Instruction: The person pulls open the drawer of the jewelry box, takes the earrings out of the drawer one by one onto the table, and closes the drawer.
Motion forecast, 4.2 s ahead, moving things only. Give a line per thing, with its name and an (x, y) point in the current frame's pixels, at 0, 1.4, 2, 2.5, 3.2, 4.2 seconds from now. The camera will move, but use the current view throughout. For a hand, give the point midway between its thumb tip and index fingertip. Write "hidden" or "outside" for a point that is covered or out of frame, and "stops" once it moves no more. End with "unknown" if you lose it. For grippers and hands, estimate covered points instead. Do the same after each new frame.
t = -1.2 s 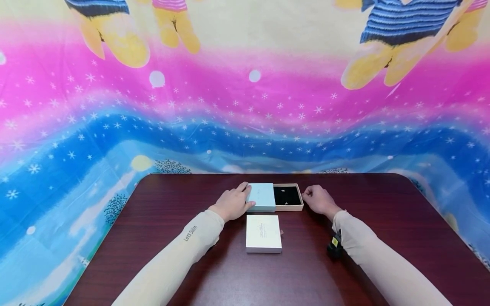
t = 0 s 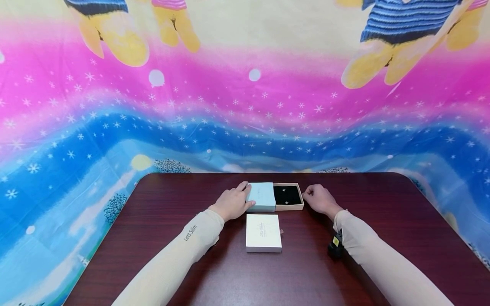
right hand: (307, 197) (306, 196) (309, 191) (308, 186) (301, 186) (297, 189)

